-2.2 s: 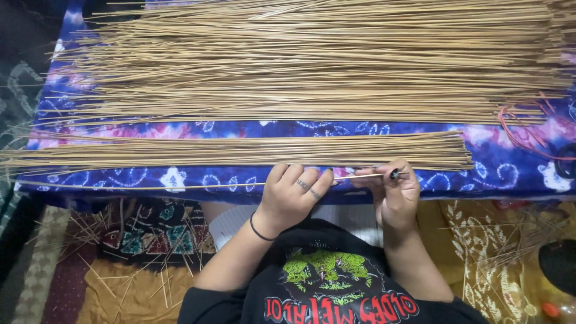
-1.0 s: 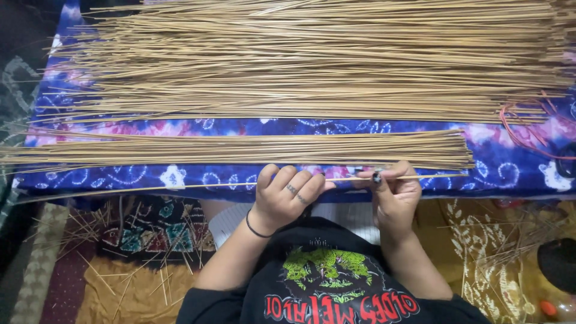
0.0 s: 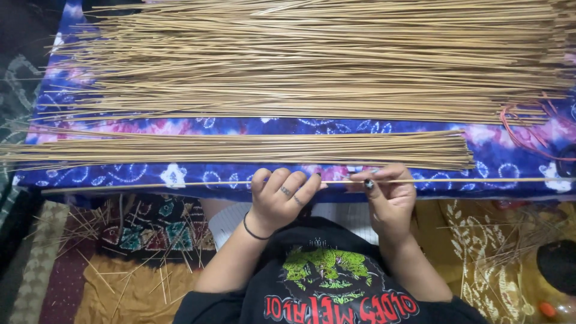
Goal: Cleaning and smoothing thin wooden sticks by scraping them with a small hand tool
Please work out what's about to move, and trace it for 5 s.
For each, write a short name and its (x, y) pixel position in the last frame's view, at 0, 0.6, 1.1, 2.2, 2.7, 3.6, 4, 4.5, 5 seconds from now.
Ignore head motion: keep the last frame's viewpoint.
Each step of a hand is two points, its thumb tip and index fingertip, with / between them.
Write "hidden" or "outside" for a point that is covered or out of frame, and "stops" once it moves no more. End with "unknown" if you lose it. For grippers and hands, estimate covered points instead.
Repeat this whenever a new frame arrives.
thin wooden stick: (315, 182) (341, 180) (372, 184) (404, 194) (422, 193) (449, 199) (449, 191) (426, 190) (399, 188)
right hand: (368, 179)/(378, 178) (390, 174)/(397, 178) (357, 183)/(368, 182) (351, 187)/(363, 188) (363, 182)/(375, 185) (343, 182)/(356, 185) (359, 179)/(371, 181) (352, 181)/(362, 184) (356, 181)/(363, 184)

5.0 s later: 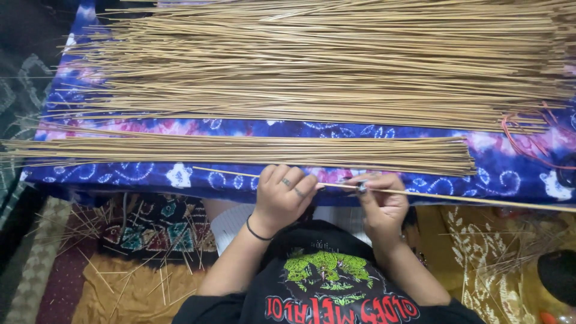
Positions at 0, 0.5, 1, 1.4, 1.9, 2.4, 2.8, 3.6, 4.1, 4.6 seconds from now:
thin wooden stick: (400, 192) (366, 184) (332, 187) (302, 181) (258, 168) (237, 158) (260, 153) hidden hidden hidden
left hand: (319, 185)/(313, 181) (315, 182)/(309, 176) (330, 188)/(323, 184) (328, 183)/(322, 179) (337, 177)/(327, 172) (355, 159)/(357, 162) (347, 138)/(351, 142) (346, 166)/(353, 146) (329, 171)/(325, 145) (327, 170)/(322, 145)
right hand: (358, 184)/(366, 188) (379, 180)/(386, 184) (343, 184)/(355, 186) (363, 179)/(369, 182) (375, 178)/(381, 181) (394, 167)/(402, 170) (488, 154)/(499, 159) (455, 155)/(467, 143) (388, 69)/(393, 66) (395, 69)/(398, 69)

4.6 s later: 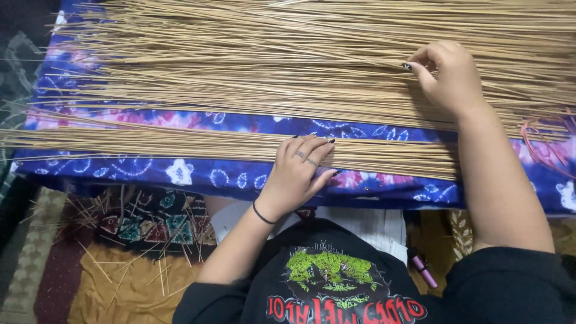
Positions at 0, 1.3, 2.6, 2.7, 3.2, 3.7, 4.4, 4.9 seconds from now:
thin wooden stick: (333, 57) (275, 185) (257, 188) (248, 189) (224, 189) (211, 194) (205, 204) (206, 200)
left hand: (334, 172)/(331, 146) (328, 189)/(335, 186) (335, 200)/(328, 193) (334, 197)/(332, 196) (331, 195)/(326, 191) (345, 204)/(337, 196) (338, 199)/(336, 194) (333, 196)/(332, 192)
right hand: (411, 65)/(415, 65) (357, 187)/(371, 188) (380, 195)/(388, 198) (372, 196)/(383, 199) (390, 190)/(397, 192) (379, 195)/(388, 198) (396, 191)/(399, 190) (417, 187)/(417, 186)

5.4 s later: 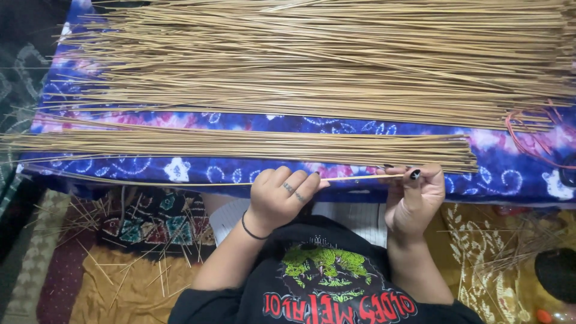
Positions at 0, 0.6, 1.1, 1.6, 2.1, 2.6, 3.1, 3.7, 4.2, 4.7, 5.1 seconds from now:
thin wooden stick: (203, 184) (215, 181) (255, 176) (323, 175) (339, 163) (371, 175) (394, 178) (348, 155) (286, 146) hidden hidden
narrow bundle of wooden sticks: (250, 145) (250, 145) (250, 145) (250, 145) (250, 145) (250, 145) (250, 145) (250, 145) (250, 145) (259, 143) (264, 142)
left hand: (323, 180)/(314, 180) (319, 182)/(305, 178) (323, 182)/(316, 179) (320, 178)/(312, 170) (295, 166)/(283, 159) (322, 175)/(309, 171) (331, 183)/(324, 177) (290, 156)/(283, 152) (272, 128)/(279, 134) (329, 161)/(322, 137) (331, 164)/(321, 142)
right hand: (416, 172)/(414, 175) (420, 171)/(410, 164) (373, 182)/(377, 181) (381, 175)/(389, 179) (408, 164)/(411, 168) (390, 167)/(399, 170) (355, 170)/(365, 173) (412, 154)/(413, 154) (476, 156)/(488, 154) (437, 153)/(492, 139) (448, 162)/(475, 131)

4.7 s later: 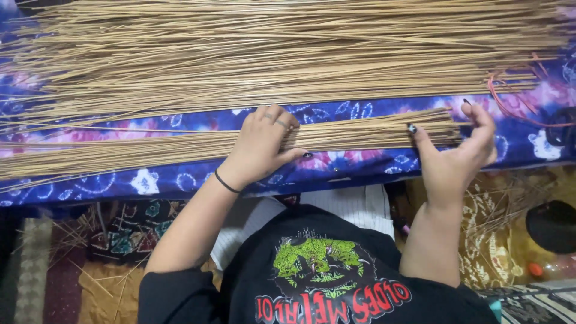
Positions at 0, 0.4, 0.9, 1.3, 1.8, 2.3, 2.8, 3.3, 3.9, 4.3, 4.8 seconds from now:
narrow bundle of wooden sticks: (225, 144) (229, 144) (231, 154) (228, 151) (241, 146) (260, 136) (259, 139) (249, 139) (258, 135) (248, 143) (246, 128)
left hand: (304, 152)/(293, 127) (307, 155)/(293, 133) (314, 163)/(305, 145) (315, 156)/(308, 130) (331, 143)/(327, 138) (344, 130)/(335, 137) (338, 131)/(340, 140) (346, 128)/(347, 129) (337, 127)/(345, 130) (350, 130)/(346, 136) (354, 122)/(348, 121)
right hand: (417, 129)/(472, 110) (428, 138)/(455, 102) (383, 165)/(377, 126) (387, 153)/(391, 132) (398, 151)/(396, 126) outside/(506, 58) (567, 109)/(464, 74) (574, 93)/(483, 54) (538, 105)/(445, 71) (427, 133)/(437, 127) (430, 135)/(442, 127)

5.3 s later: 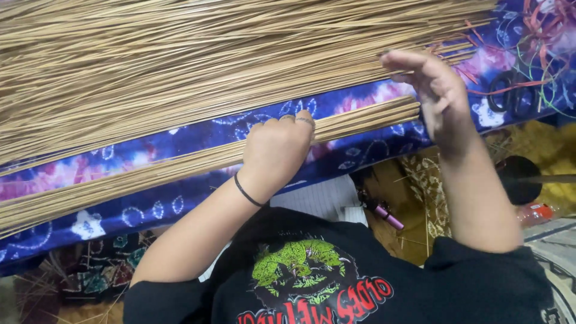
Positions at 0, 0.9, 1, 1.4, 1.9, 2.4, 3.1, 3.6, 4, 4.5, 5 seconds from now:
narrow bundle of wooden sticks: (193, 163) (185, 170) (182, 171) (184, 170) (178, 179) (177, 179) (183, 177) (183, 155) (195, 179) (183, 167) (189, 174)
pink plastic string: (464, 76) (464, 76) (464, 76) (446, 70) (452, 4) (311, 127) (333, 167) (313, 123) (341, 162) (320, 140) (328, 162)
left hand: (295, 119)/(294, 135) (296, 131)/(290, 137) (309, 132)/(309, 135) (300, 129)/(305, 136) (301, 141)/(321, 94) (306, 137)/(309, 126) (316, 133)/(316, 130) (298, 103)/(297, 108) (324, 141)/(322, 131) (309, 128)/(299, 108) (333, 141)/(322, 131)
right hand: (444, 87)/(391, 61) (352, 116)/(362, 114) (357, 112)/(367, 114) (436, 92)/(455, 76) (473, 6)/(481, 11) (356, 94)/(349, 91) (366, 107)/(371, 106) (347, 136)/(350, 137) (372, 111)/(372, 110) (334, 132)/(330, 119) (344, 153)/(348, 157)

